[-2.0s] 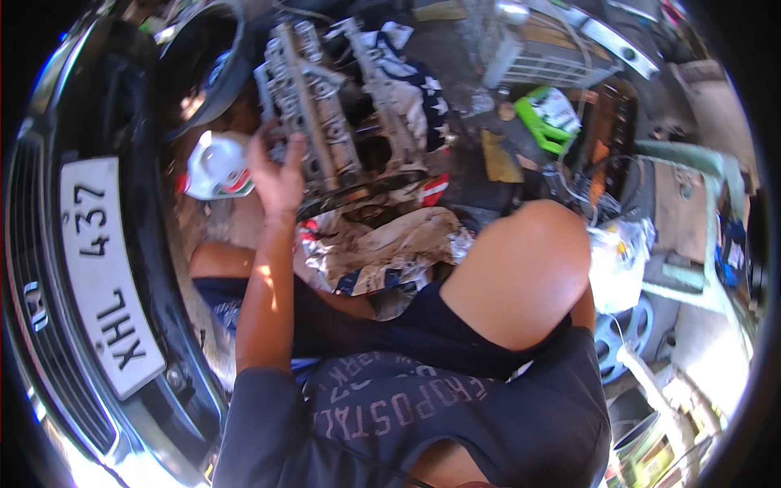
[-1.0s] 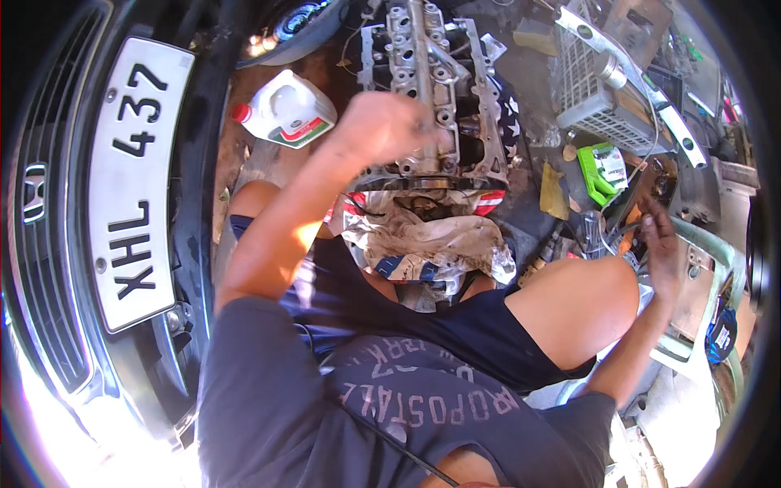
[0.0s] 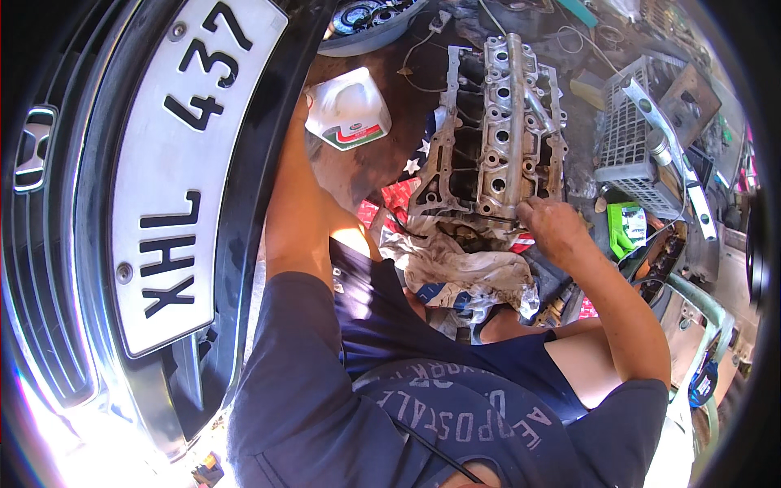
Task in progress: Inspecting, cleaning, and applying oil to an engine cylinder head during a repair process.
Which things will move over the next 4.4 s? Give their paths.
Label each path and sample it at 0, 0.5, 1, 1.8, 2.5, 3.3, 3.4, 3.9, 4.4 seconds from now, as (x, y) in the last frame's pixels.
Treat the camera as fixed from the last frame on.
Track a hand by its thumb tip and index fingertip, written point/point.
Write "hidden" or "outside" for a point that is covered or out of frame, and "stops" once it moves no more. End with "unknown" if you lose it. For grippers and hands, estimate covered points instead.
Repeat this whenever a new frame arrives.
white plastic oil jug: (348, 110) (348, 110) (348, 110) (354, 108) (356, 126) (363, 143) (362, 149) (425, 223) (494, 248)
red jug cap: (311, 102) (324, 109) (429, 134) (520, 271) (506, 321) (528, 219) (528, 207) (553, 198) (591, 223)
left hand: (309, 89)/(307, 88) (310, 100)/(333, 95) (409, 117)/(428, 119) (318, 72)/(336, 76) (341, 97)/(348, 100) (341, 141)/(335, 134) (337, 146)/(331, 136) (394, 245)/(379, 195) (485, 283)/(484, 230)
right hand: (533, 222)/(528, 215) (528, 224)/(537, 213) (498, 217)/(502, 172) (518, 291)/(498, 251) (492, 344)/(486, 299) (514, 234)/(513, 194) (512, 223)/(513, 179) (527, 212)/(536, 162) (558, 232)/(573, 187)

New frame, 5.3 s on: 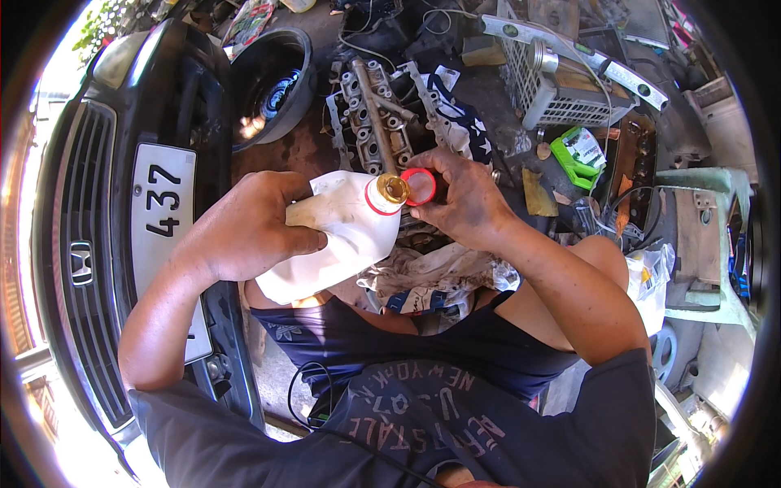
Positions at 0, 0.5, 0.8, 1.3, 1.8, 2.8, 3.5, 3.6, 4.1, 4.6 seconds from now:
white plastic oil jug: (333, 234) (314, 225) (288, 228) (306, 238) (310, 233) (262, 233) (291, 188) (292, 180) (302, 180) (304, 179)
red jug cap: (417, 187) (404, 176) (401, 173) (390, 183) (395, 188) (376, 164) (422, 148) (433, 147) (452, 140) (465, 161)
left hand: (318, 246)/(316, 215) (283, 243)/(282, 219) (260, 245)/(256, 223) (287, 247)/(282, 228) (297, 238)/(290, 220) (228, 238)/(226, 229) (274, 179)/(271, 186) (277, 174)/(275, 182) (283, 179)/(284, 190) (285, 182)/(270, 187)
right hand: (415, 211)/(416, 171) (403, 204)/(397, 155) (401, 201)/(395, 150) (389, 207)/(385, 168) (391, 210)/(393, 172) (372, 191)/(372, 142) (417, 177)/(418, 127) (426, 174)/(428, 125) (444, 166)/(449, 120) (454, 186)/(456, 146)

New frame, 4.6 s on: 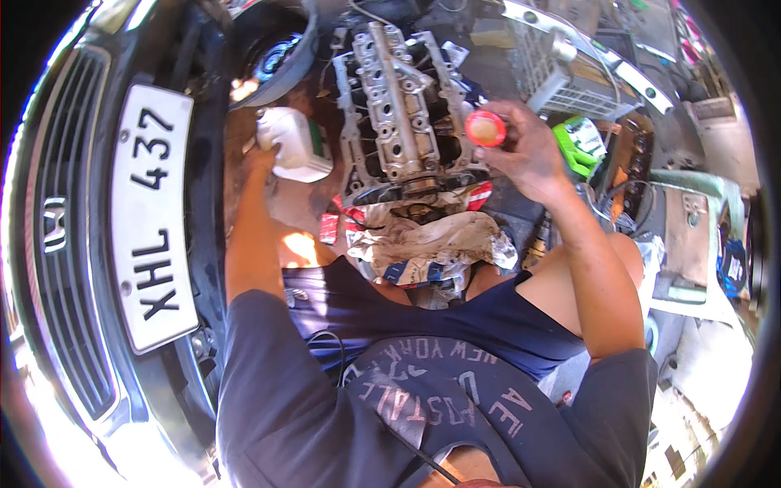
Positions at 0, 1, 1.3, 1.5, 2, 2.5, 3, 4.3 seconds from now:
red jug cap: (486, 128) (468, 134) (460, 141) (464, 138) (461, 136) (462, 136) (461, 135) (460, 146)
left hand: (274, 146)/(256, 151) (357, 148)/(349, 133) (419, 167)/(421, 157) (418, 167)/(415, 158) (429, 166)/(414, 156) (424, 166)/(413, 151) (419, 160)/(412, 150) (418, 165)/(409, 156)
right hand: (473, 151)/(478, 112) (466, 156)/(467, 120) (460, 160)/(462, 123) (461, 160)/(463, 127) (459, 158)/(464, 123) (460, 158)/(464, 122) (460, 157)/(463, 122) (459, 168)/(459, 134)

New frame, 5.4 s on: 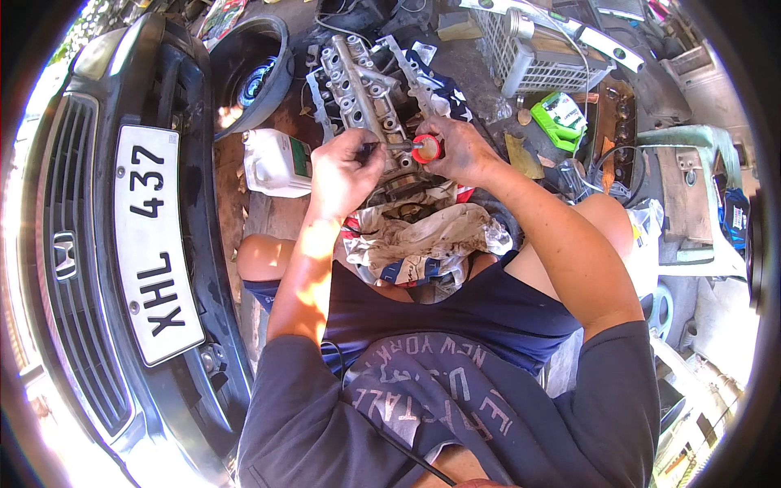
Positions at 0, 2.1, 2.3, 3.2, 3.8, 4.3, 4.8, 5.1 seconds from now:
red jug cap: (426, 148) (419, 157) (420, 154) (428, 141) (433, 136) (435, 135) (439, 133) (417, 130)
long metal bolt: (395, 145) (376, 161) (371, 158) hidden hidden hidden hidden hidden
left hand: (379, 148)/(372, 145) (348, 158)/(348, 161) (349, 156)/(348, 158) (405, 157)/(392, 152) (415, 162)/(405, 156) (398, 160)/(400, 152) (405, 159)/(401, 157) (397, 160)/(400, 150)
right hand: (430, 168)/(423, 134) (425, 170)/(414, 144) (425, 171)/(418, 145) (431, 160)/(427, 128) (435, 155)/(433, 122) (436, 152)/(435, 122) (437, 153)/(436, 121) (408, 148)/(414, 118)

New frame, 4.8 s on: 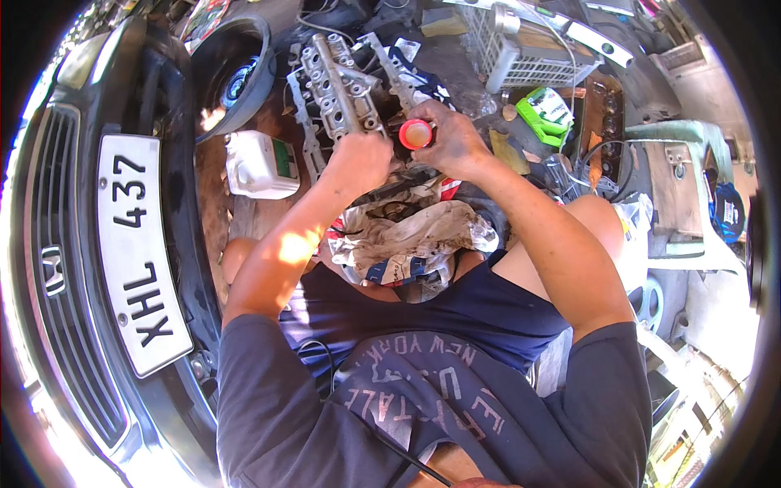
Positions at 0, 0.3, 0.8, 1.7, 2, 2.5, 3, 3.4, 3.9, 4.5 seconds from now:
red jug cap: (416, 134) (394, 132) (374, 115) (373, 147) (332, 159) (339, 178) (340, 180) (340, 180) (342, 181) (320, 148)
left hand: (383, 162)/(379, 159) (375, 162)/(377, 153) (372, 162)/(363, 159) (379, 168)/(368, 123) (343, 178)/(333, 145) (348, 193)/(337, 168) (349, 192)/(336, 168) (349, 192)/(337, 169) (348, 191)/(337, 167) (331, 158)/(320, 140)
right hand: (415, 154)/(413, 121) (385, 150)/(390, 120) (378, 140)/(379, 101) (381, 166)/(375, 115) (398, 157)/(386, 109) (401, 162)/(387, 119) stops

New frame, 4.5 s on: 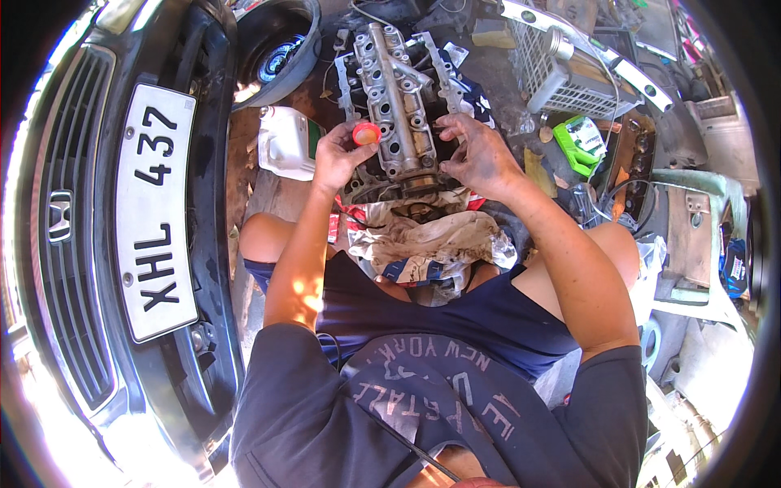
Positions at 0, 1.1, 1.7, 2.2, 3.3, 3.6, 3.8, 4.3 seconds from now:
red jug cap: (366, 134) (370, 127) (371, 127) (369, 122) (407, 112) (399, 101) (391, 81) (396, 69)
left hand: (375, 147)/(367, 127) (377, 140)/(370, 120) (376, 139)/(371, 116) (379, 134)/(372, 115) (408, 124)/(409, 101) (404, 115)/(402, 95) (396, 95)/(394, 77) (401, 82)/(392, 62)

